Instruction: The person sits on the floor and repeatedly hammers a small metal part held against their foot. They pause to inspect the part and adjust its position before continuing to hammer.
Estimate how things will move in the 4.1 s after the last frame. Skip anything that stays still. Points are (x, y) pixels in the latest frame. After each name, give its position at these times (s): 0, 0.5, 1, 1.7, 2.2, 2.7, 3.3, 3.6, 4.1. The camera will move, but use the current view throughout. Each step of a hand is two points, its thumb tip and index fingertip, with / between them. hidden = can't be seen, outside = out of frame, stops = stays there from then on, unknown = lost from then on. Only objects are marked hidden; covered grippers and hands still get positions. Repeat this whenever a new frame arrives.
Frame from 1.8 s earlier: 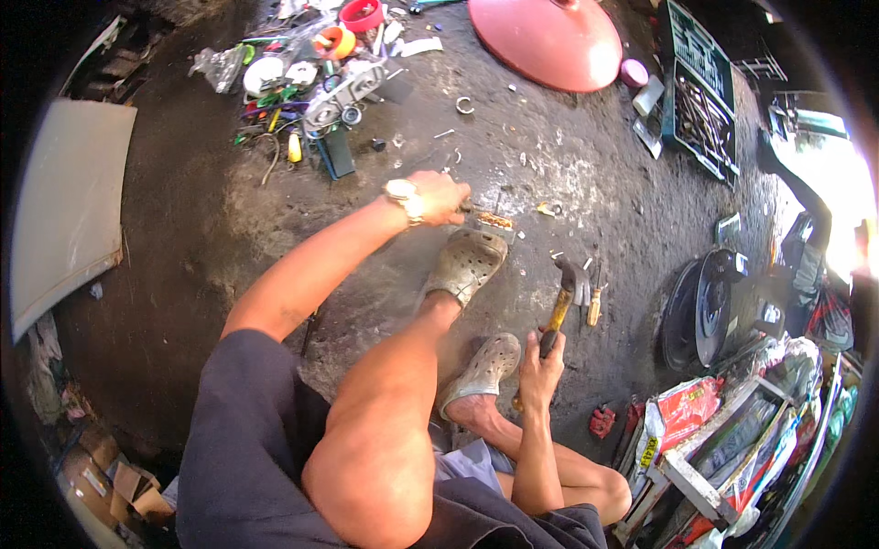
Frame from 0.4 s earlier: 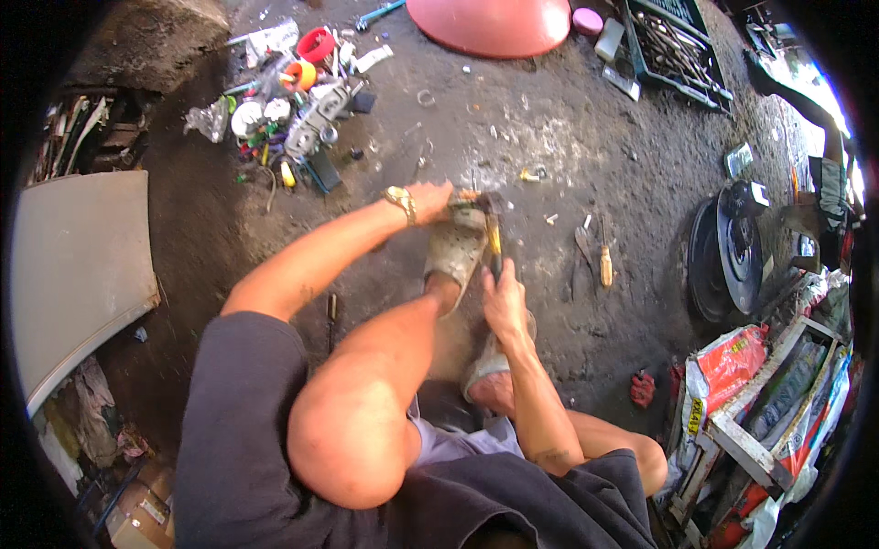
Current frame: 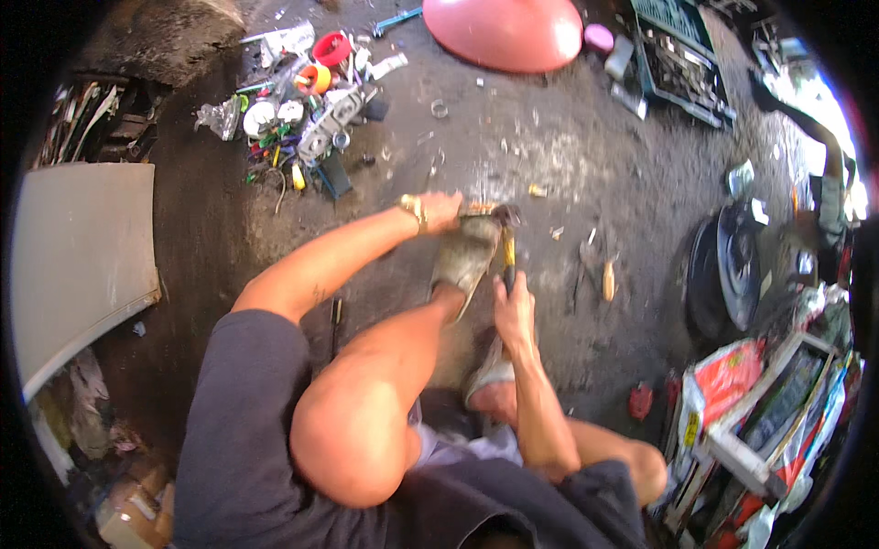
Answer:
claw hammer with yellow and black handle: (510, 253) (539, 241) (624, 293) (571, 288) (571, 296) stops
small metal motor with copper windings: (479, 213) (479, 213) (479, 213) (479, 213) (485, 209) (503, 238) (502, 242) (516, 231) (537, 258)
knife with dark wrapped handle: (466, 214) (467, 214) (474, 212) (471, 173) (428, 206) (394, 199) (392, 205) (405, 209) (409, 237)
left hand: (455, 226)/(452, 202) (457, 222)/(452, 199) (464, 224)/(458, 203) (462, 188)/(445, 175) (432, 217)/(417, 210) (401, 211)/(390, 213) (399, 219)/(385, 217) (410, 223)/(396, 221) (399, 258)/(378, 251)
right hand: (500, 276)/(511, 275) (517, 267)/(529, 266) (539, 279)/(545, 278) (565, 311)/(583, 305) (473, 214)/(510, 201) (488, 261)/(519, 234) (490, 260)/(515, 236) (497, 232)/(538, 225) (705, 329)/(686, 303)

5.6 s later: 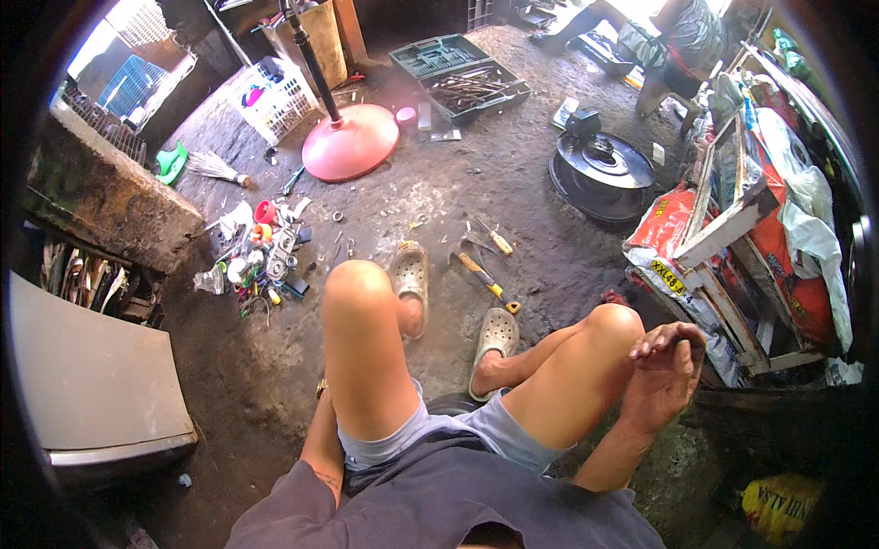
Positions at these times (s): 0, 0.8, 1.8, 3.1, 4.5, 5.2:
claw hammer with yellow and black handle: (481, 274) (481, 274) (481, 274) (481, 274) (484, 257) (522, 192)
knife with dark wrapped handle: hidden (248, 344) (270, 358) (299, 332) (407, 258) (401, 264)
left hand: (342, 357)/(341, 371) (245, 356)/(276, 335) (253, 362)/(288, 359) (301, 333)/(306, 339) (398, 271)/(390, 265) (386, 276)/(385, 270)
right hand: (689, 346)/(683, 326) (645, 327)/(633, 310) (527, 351)/(520, 340) (502, 323)/(499, 318) (475, 304)/(479, 299) (473, 233)/(487, 227)

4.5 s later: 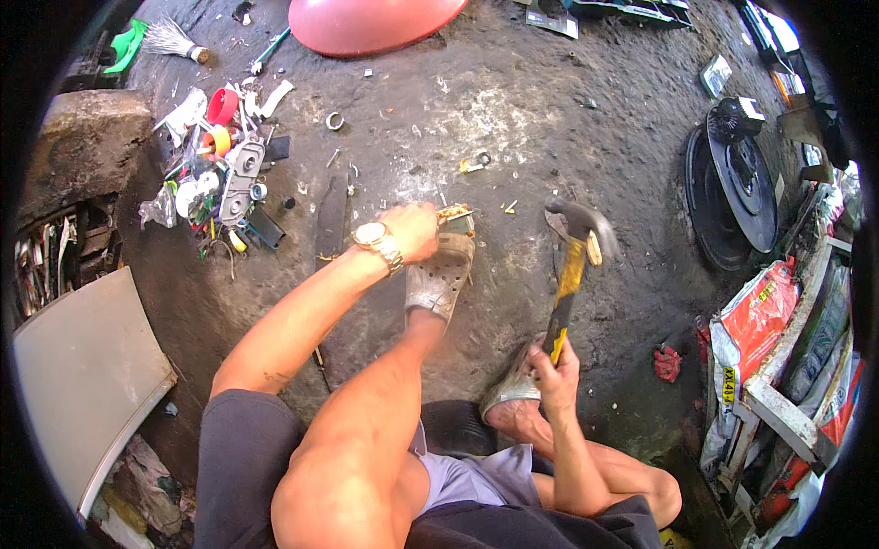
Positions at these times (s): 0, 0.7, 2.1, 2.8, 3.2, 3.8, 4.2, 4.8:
claw hammer with yellow and black handle: (570, 279) (698, 292) (699, 290) (522, 224) (520, 248) (559, 270) (549, 250) (500, 232)
knife with dark wrapped handle: (445, 217) (434, 217) (436, 212) (430, 215) (436, 209) (424, 231) (436, 229) (439, 225)
left hand: (427, 239)/(416, 222) (407, 236)/(406, 221) (412, 237)/(410, 222) (410, 239)/(405, 220) (418, 237)/(411, 217) (410, 253)/(403, 228) (418, 247)/(419, 228) (416, 245)/(419, 226)
right hand: (533, 347)/(539, 338) (593, 322)/(616, 307) (576, 300)/(587, 290) (512, 298)/(527, 287) (511, 309)/(528, 296) (540, 333)/(549, 327) (526, 323)/(536, 307) (512, 297)/(532, 282)

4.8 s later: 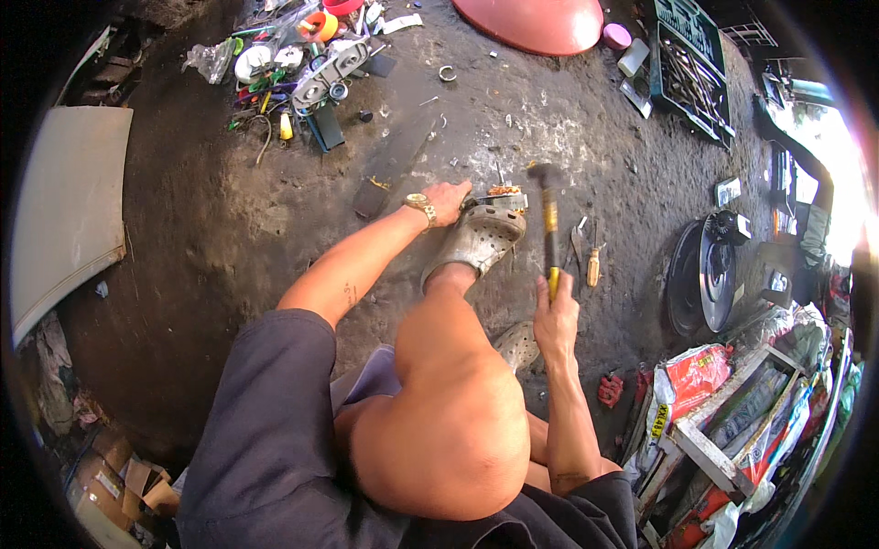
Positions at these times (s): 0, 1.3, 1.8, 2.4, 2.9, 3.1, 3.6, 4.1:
claw hammer with yellow and black handle: (551, 226) (581, 268) (572, 258) (534, 237) (552, 235) (627, 273) (542, 241) (557, 264)
knife with dark wrapped handle: (479, 202) (486, 205) (486, 198) (491, 195) (483, 194) (488, 194) (482, 193) (484, 185)
right hand: (541, 281)/(555, 276) (552, 314)/(559, 320) (539, 306)/(542, 309) (511, 286)/(519, 288) (528, 283)/(538, 290) (553, 285)/(560, 287) (522, 288)/(531, 291) (529, 305)/(533, 314)

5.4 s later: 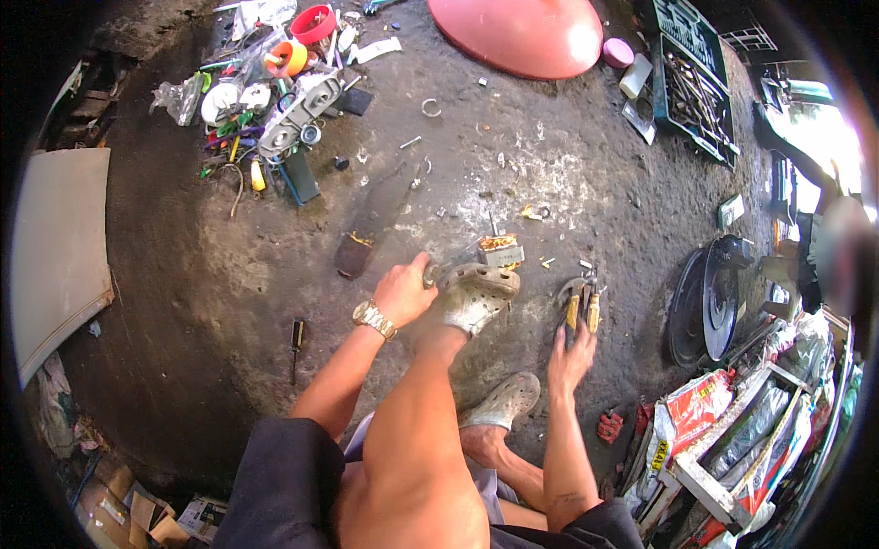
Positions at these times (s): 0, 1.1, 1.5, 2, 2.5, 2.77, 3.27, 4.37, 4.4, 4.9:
claw hammer with yellow and black handle: (571, 313) (579, 319) (579, 319) (579, 316) (570, 325) (543, 312) (598, 323) (640, 371) (638, 367) (601, 355)
knife with dark wrapped handle: (433, 272) (468, 215) (452, 238) (481, 239) (479, 238) (480, 237) (473, 237) (474, 240) (473, 238) (466, 221)
left hand: (431, 282)/(423, 260) (484, 240)/(473, 234) (448, 253)/(442, 230) (455, 251)/(462, 228) (452, 244)/(456, 232) (447, 241)/(454, 231) (445, 243)/(452, 231) (446, 238)/(454, 223) (444, 239)/(452, 222) (435, 228)/(448, 207)
right hand: (563, 330)/(581, 321) (512, 259)/(515, 246) (547, 313)/(559, 301) (551, 351)/(558, 355) (514, 348)/(525, 341) (508, 341)/(511, 341) (540, 354)/(541, 351) (586, 370)/(594, 364) (586, 368)/(592, 361) (552, 364)/(557, 358)

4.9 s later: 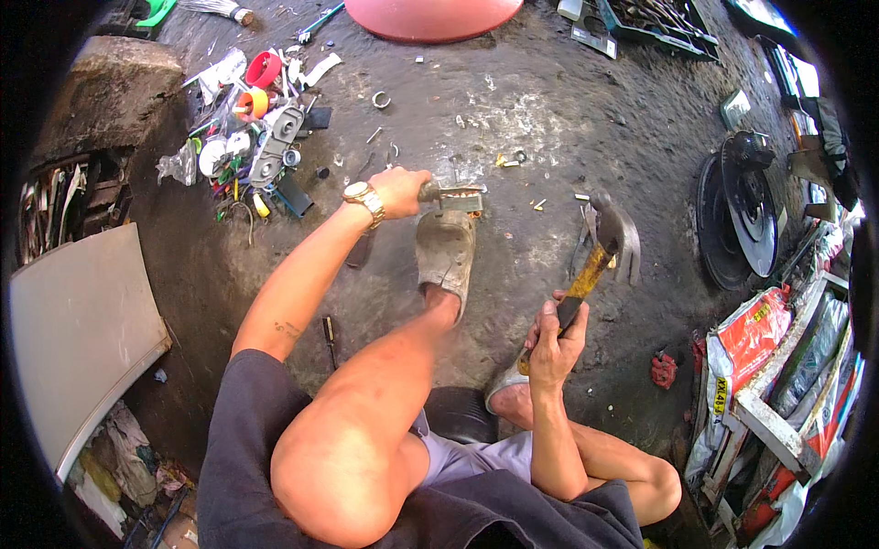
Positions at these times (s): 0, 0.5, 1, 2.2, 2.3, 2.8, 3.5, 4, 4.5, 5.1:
claw hammer with yellow and black handle: (584, 281) (517, 232) (510, 252) (518, 249) (491, 234) (531, 222) (489, 245) (556, 279) (540, 271) (499, 248)
left hand: (413, 205)/(423, 183) (415, 207)/(422, 196) (427, 204)/(435, 190) (430, 206)/(436, 191) (421, 209)/(427, 194) (420, 211)/(426, 197) (425, 206)/(430, 193) (419, 213)/(420, 198) (416, 211)/(422, 190) (437, 213)/(442, 188)
right hand: (547, 305)/(554, 298) (500, 268)/(511, 265) (509, 274)/(517, 269) (490, 268)/(502, 267) (487, 255)/(499, 259) (503, 258)/(515, 260) (488, 274)/(498, 275) (544, 309)/(547, 321) (529, 305)/(536, 318) (492, 276)/(505, 274)

